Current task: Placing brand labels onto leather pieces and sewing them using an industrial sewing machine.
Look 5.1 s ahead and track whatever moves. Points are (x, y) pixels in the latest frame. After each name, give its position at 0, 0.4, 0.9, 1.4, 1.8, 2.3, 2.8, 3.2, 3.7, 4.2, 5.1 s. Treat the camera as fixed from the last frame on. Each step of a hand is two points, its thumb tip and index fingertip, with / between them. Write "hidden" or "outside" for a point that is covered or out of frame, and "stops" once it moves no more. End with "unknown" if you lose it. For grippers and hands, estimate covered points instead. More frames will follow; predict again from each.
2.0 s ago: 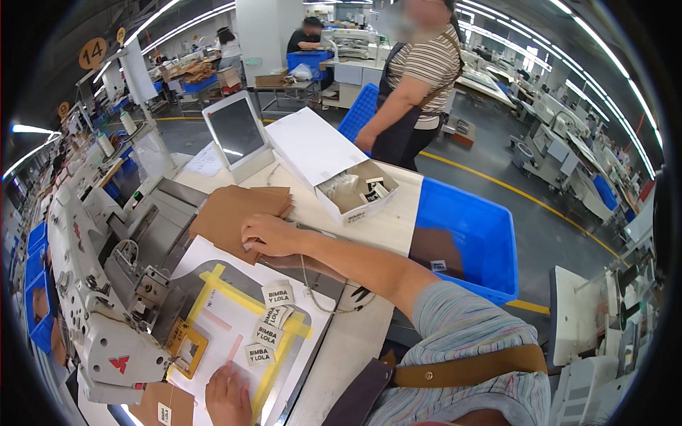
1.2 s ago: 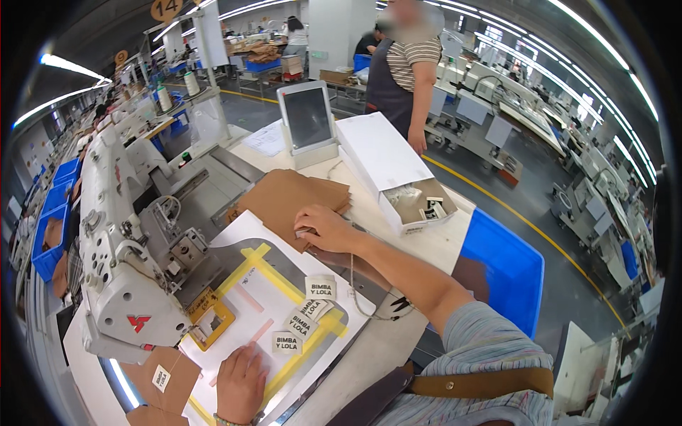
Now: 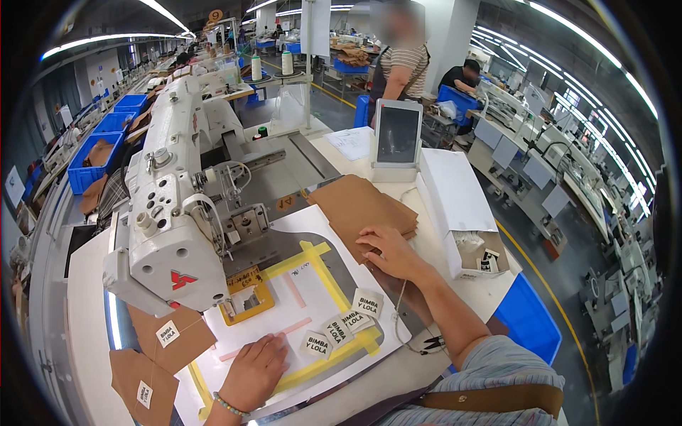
brown leather piece: (360, 213) (360, 213) (360, 213) (360, 213) (360, 213) (360, 213) (359, 205) (327, 232) (289, 261) (252, 302) (253, 307)
left hand: (283, 369)/(284, 352) (281, 369)/(283, 350) (286, 360)/(287, 341) (431, 407)/(431, 407) (432, 406)/(434, 402) (445, 410)/(446, 406) (365, 386)/(373, 382) (314, 300)/(314, 275) (268, 315)/(270, 300) (232, 357)/(228, 337) (239, 369)/(227, 344)
right hand: (368, 256)/(361, 244) (368, 246)/(361, 243) (362, 244)/(358, 240) (362, 242)/(356, 235) (360, 240)/(354, 234) (360, 238)/(353, 232) (366, 221)/(361, 215) (318, 262)/(313, 259) (314, 295)/(303, 291) (317, 329)/(303, 299) (328, 329)/(312, 296)

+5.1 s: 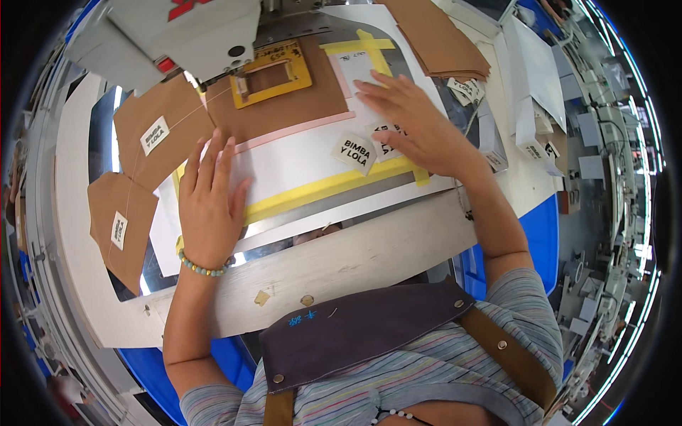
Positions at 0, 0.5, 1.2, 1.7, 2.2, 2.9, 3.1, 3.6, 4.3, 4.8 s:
white BIMBA Y LOLA label: hidden hidden hidden hidden hidden (411, 101) (417, 93) (380, 157) (372, 162) (359, 178)
left hand: (238, 180)/(230, 142) (236, 185)/(229, 148) (237, 185)/(229, 150) (232, 185)/(225, 152) (224, 182)/(220, 154) (242, 188)/(240, 169) (243, 188)/(241, 169) (246, 190)/(242, 169) (368, 188)/(356, 150) (355, 183)/(347, 189)
right hand: (372, 137)/(361, 92) (357, 163)/(343, 120) (362, 161)/(346, 118) (357, 166)/(342, 124) (433, 92)/(435, 65) (415, 102)/(409, 91) (422, 92)/(415, 80) (383, 153)/(380, 148) (378, 154)/(372, 149) (366, 175)/(361, 168)

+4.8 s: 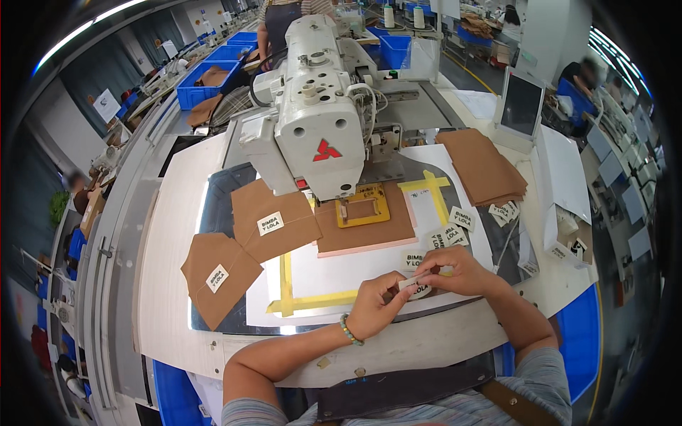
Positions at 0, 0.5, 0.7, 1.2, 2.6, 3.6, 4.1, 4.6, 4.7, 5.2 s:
white BIMBA Y LOLA label: (417, 285) (415, 285) (414, 286) (414, 285) (423, 215) (362, 212) stops
left hand: (413, 289)/(407, 293) (409, 284)/(406, 288) (411, 283)/(409, 288) (412, 284)/(408, 291) (368, 278)/(373, 256) (358, 244)/(353, 213) (350, 241)/(349, 214) (346, 239)/(348, 214) (345, 239)/(347, 216) (330, 233)/(332, 215)
right hand: (421, 283)/(419, 278) (428, 274)/(425, 269) (430, 275)/(431, 272) (432, 279)/(431, 273) (449, 207)/(444, 201) (365, 200)/(365, 195) (395, 206)/(378, 206) (378, 214)/(366, 210) (375, 217)/(359, 213) (375, 215)/(352, 214)

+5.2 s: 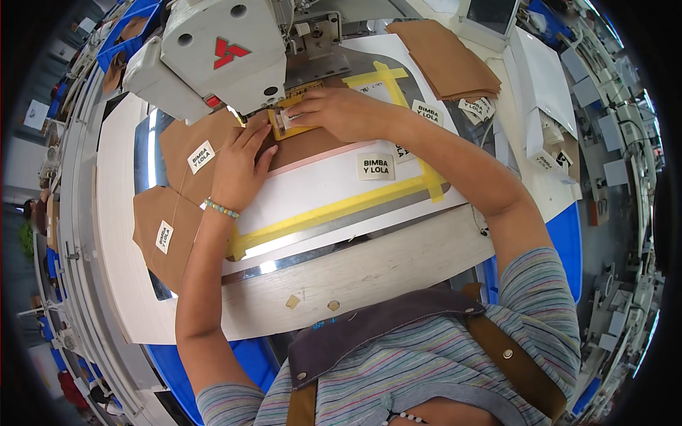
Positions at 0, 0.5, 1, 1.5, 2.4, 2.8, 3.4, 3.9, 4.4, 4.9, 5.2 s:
brown leather piece: (307, 128) (307, 128) (307, 128) (307, 128) (307, 128) (307, 128) (307, 128) (307, 128) (307, 128) (309, 118) (295, 144)
white BIMBA Y LOLA label: (295, 117) (300, 115) (300, 107) (275, 115) (275, 115) (275, 115) (275, 115) (275, 115) (275, 115) (301, 112) (293, 143)
brown leather piece with sewn label: (201, 155) (201, 155) (201, 155) (201, 155) (201, 155) (201, 155) (201, 155) (201, 155) (201, 155) (201, 155) (212, 174)
left hand: (271, 150)/(269, 128) (267, 152)/(268, 130) (260, 154)/(261, 130) (258, 155)/(256, 134) (274, 151)/(278, 128) (276, 150)/(279, 129) (275, 147)/(278, 122) (253, 149)/(237, 120) (249, 158)/(235, 126) (266, 143)/(259, 132) (258, 184)/(260, 179)
right hand: (321, 119)/(293, 123) (319, 117)/(294, 121) (318, 110)/(291, 115) (352, 97)/(330, 92) (433, 57)/(424, 52) (434, 58)/(423, 54) (432, 57)/(423, 54) (430, 59)/(421, 55) (354, 133)/(345, 115) (337, 147)/(339, 132) (337, 152)/(332, 147)

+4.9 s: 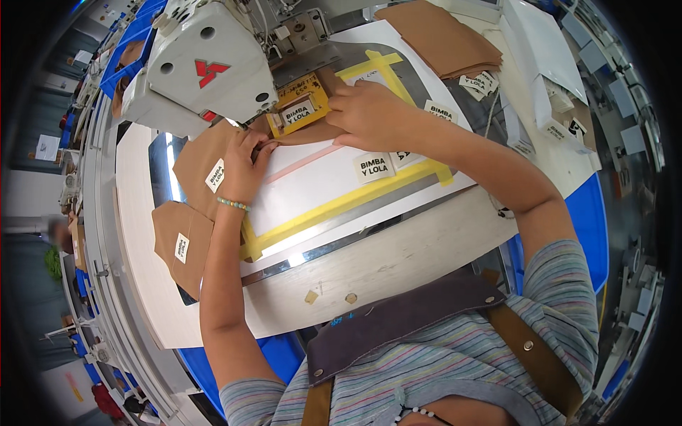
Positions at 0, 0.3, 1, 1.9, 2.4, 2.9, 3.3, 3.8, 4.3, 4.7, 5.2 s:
brown leather piece: (302, 117) (292, 144) (215, 175) (210, 180) stops
brown leather piece: (441, 38) (441, 38) (441, 38) (441, 38) (441, 38) (435, 27) (434, 28) (436, 21) (438, 17) (435, 25) (413, 29)
white BIMBA Y LOLA label: (297, 112) (293, 143) (209, 180) stops
brown leather piece with sewn label: (212, 173) (217, 184) (161, 217) (165, 222) stops
brown leather piece with sewn label: (182, 247) (182, 247) (156, 264) stops
left hand: (273, 145)/(265, 135) (270, 186)/(271, 181) (205, 200)/(196, 187) (332, 179)/(330, 174) (333, 178)/(331, 173) unknown
right hand: (341, 141)/(342, 126) (342, 146)/(336, 142) (432, 77)/(441, 66) (441, 72)/(446, 68) (443, 69)/(449, 67) (451, 45)/(454, 49) (467, 32)/(467, 37) (467, 24)/(464, 20) (463, 25)/(456, 21) (439, 38)/(432, 27) (419, 73)/(395, 61)

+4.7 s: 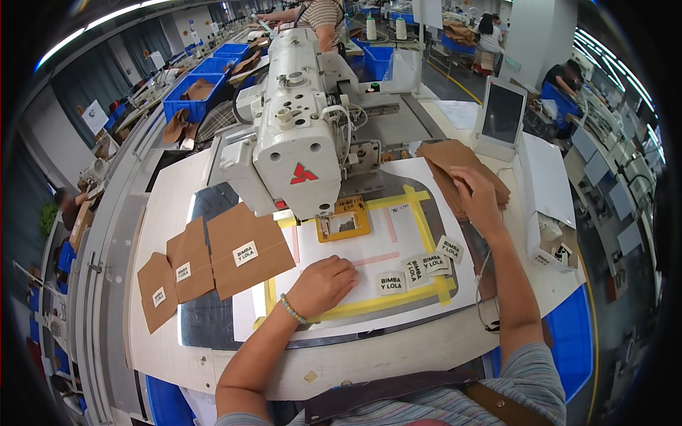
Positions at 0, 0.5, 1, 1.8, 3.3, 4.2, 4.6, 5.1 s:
brown leather piece: (460, 168) (445, 173) (441, 169) (419, 199) (342, 230) (342, 236) stops
left hand: (353, 284)/(354, 278) (416, 224)/(420, 201) (420, 196)/(424, 189) (379, 242)/(384, 232) (308, 288)/(316, 265) (309, 291)/(310, 269) (306, 290)/(307, 265) (304, 288)/(304, 263)
right hand: (461, 181)/(458, 170) (440, 210)/(425, 198) (448, 201)/(443, 186) (439, 223)/(436, 205) (392, 272)/(384, 241) (400, 277)/(391, 250) (399, 278)/(392, 251) (400, 272)/(392, 244)

